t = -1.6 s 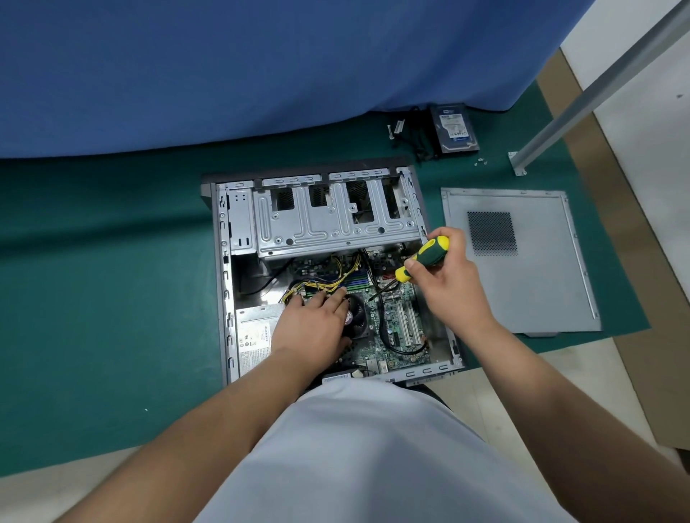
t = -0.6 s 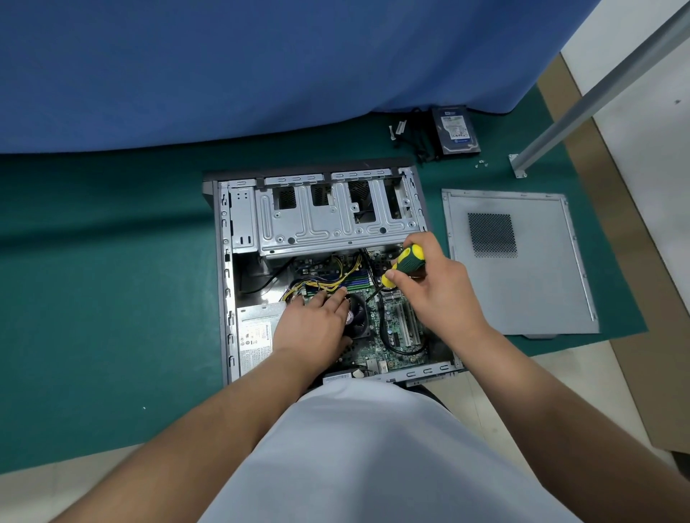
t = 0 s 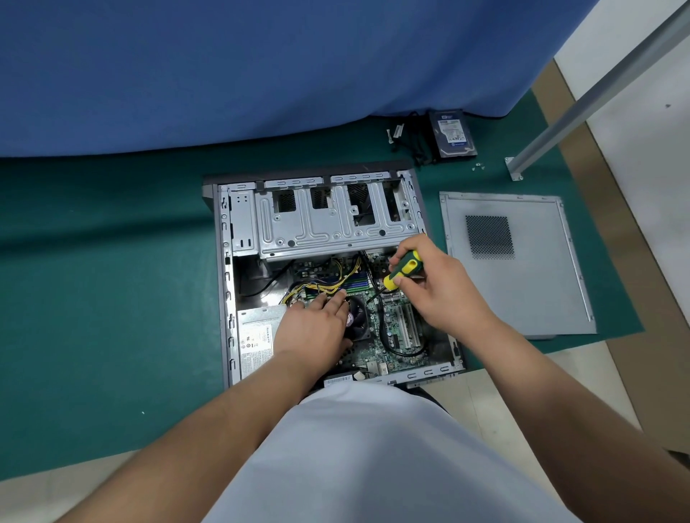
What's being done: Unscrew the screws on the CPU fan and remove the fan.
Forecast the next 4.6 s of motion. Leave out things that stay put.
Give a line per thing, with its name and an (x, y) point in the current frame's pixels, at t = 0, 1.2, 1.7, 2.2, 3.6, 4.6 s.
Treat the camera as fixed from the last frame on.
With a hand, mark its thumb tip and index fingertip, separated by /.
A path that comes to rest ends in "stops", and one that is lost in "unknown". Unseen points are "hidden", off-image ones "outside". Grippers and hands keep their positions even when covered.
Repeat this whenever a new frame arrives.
green and yellow screwdriver: (395, 278) (379, 286) (373, 287) (394, 292) (393, 287) (391, 283)
left hand: (350, 335)/(345, 295) (353, 336)/(350, 293) (356, 338)/(352, 296) (340, 343)/(351, 326) (332, 338)/(340, 322) (330, 337)/(339, 321)
right hand: (396, 279)/(397, 260) (370, 288)/(379, 267) (376, 288)/(376, 262) (388, 288)/(386, 266) (379, 291)/(381, 268) (394, 276)/(389, 258)

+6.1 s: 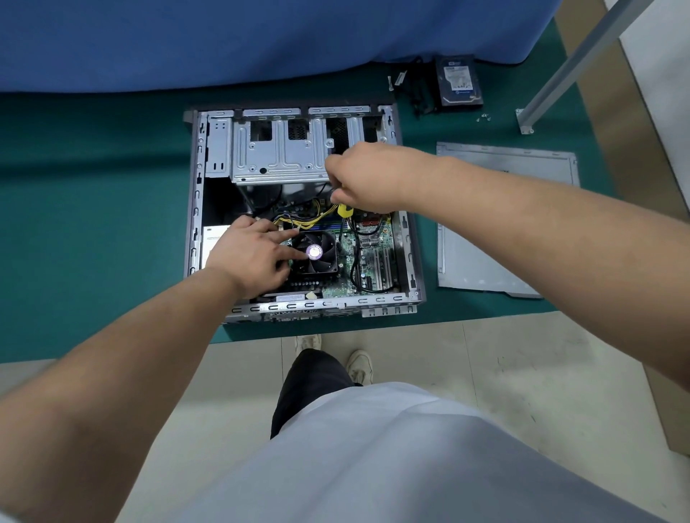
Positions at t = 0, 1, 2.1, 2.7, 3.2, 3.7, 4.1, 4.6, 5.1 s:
green and yellow screwdriver: (345, 208) (352, 207) (368, 222) (360, 229) (340, 250) (332, 247) (330, 246) (327, 248) (331, 234)
right hand: (338, 196)/(344, 183) (351, 201)/(342, 185) (365, 205)/(381, 187) (351, 222)/(371, 197) (343, 245)/(329, 236) (325, 237)/(320, 222) (341, 236)/(319, 234) (323, 241)/(333, 225) (312, 238)/(335, 215)

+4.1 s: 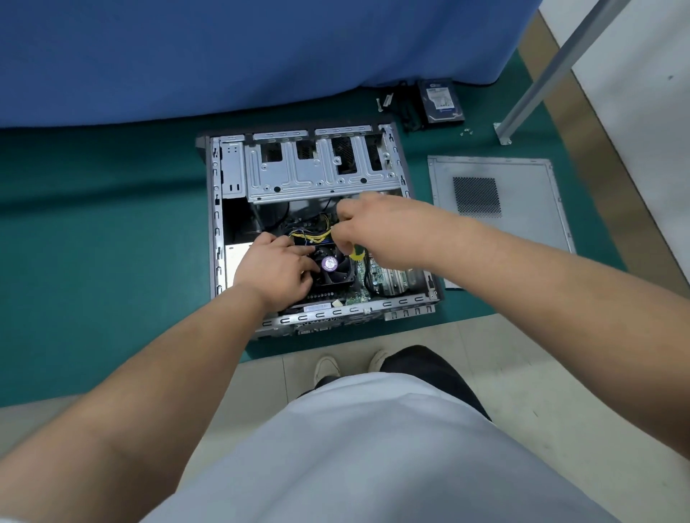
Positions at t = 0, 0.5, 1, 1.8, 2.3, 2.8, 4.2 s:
green and yellow screwdriver: (357, 253) (356, 254) (358, 241) (360, 254) (372, 250) (368, 248) (364, 250)
left hand: (313, 271)/(319, 264) (313, 271)/(319, 265) (312, 270)/(318, 264) (305, 263)/(311, 250) (276, 256)/(267, 231) stops
right hand: (366, 243)/(345, 243) (352, 248)/(359, 233) (342, 246)/(359, 224) (359, 248)/(363, 230) (368, 246)/(380, 225) (349, 229)/(373, 216) (354, 232)/(360, 208)

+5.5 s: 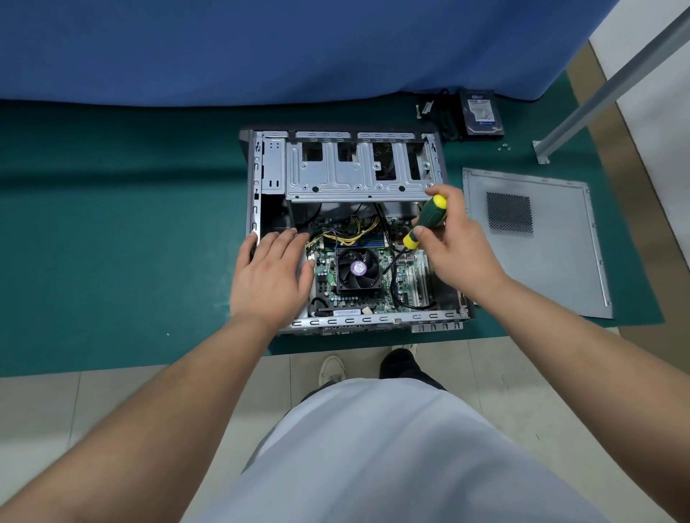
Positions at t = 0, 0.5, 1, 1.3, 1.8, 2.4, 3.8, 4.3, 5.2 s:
green and yellow screwdriver: (414, 237) (364, 216) (356, 219) (354, 221) (348, 224) (339, 231) (335, 233) (332, 234) (327, 238)
right hand: (418, 228)/(426, 194) (371, 206)/(377, 172) (361, 210)/(366, 177) (361, 212)/(366, 180) (349, 221)/(351, 194) (328, 211)/(343, 197) (333, 238)/(330, 222) (330, 239)/(321, 223) (320, 234)/(310, 215)

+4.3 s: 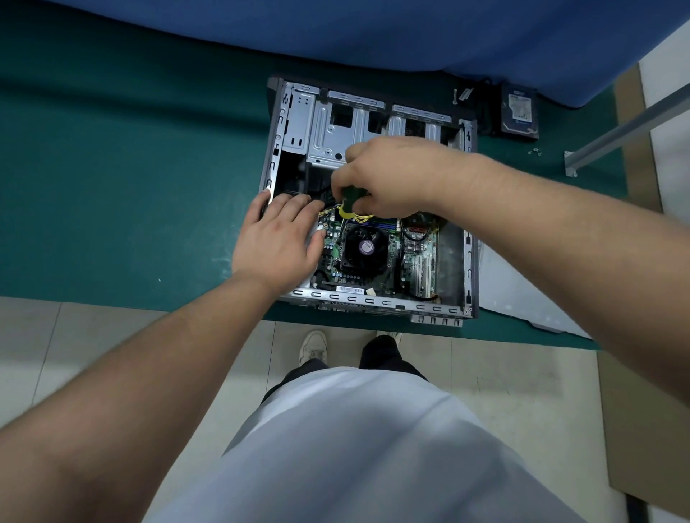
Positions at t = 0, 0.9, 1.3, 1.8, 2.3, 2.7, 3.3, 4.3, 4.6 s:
green and yellow screwdriver: (349, 205) (344, 208) (343, 206) (344, 206) (348, 205) (357, 197) (383, 212) (368, 219) (352, 232)
right hand: (347, 209)/(340, 191) (338, 203)/(330, 181) (339, 192)/(345, 172) (336, 193)/(340, 172) (348, 197)/(350, 174) (357, 182)/(372, 157) (398, 190)/(412, 172) (373, 202)/(386, 179) (346, 226)/(365, 204)

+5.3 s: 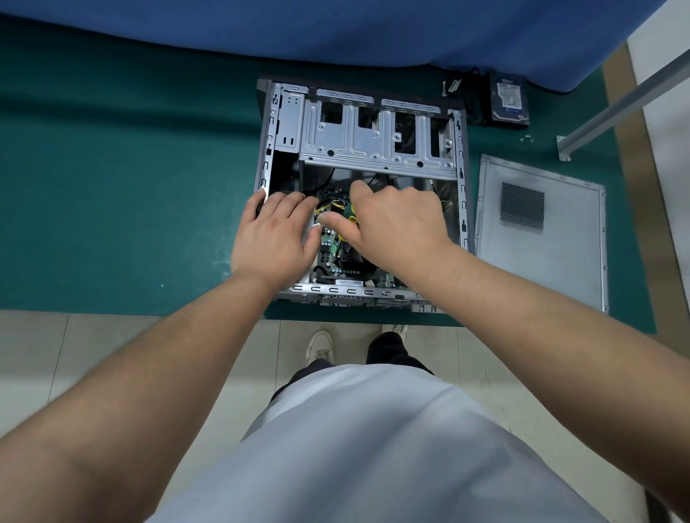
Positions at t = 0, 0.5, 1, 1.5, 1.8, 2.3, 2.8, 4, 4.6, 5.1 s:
green and yellow screwdriver: (353, 219) (349, 231) (350, 233) (344, 229) (344, 236) (347, 232) (349, 228) (344, 228) (344, 228) (351, 230)
left hand: (314, 223)/(308, 198) (307, 246)/(308, 211) (304, 252)/(306, 217) stops
right hand: (332, 212)/(369, 201) (333, 199)/(365, 187) (326, 216)/(362, 204) (322, 201)/(353, 185) (335, 232)/(343, 211) (322, 214)/(354, 195) (327, 198)/(353, 182) (333, 217)/(344, 197) (320, 198)/(347, 184) (329, 206)/(352, 189)

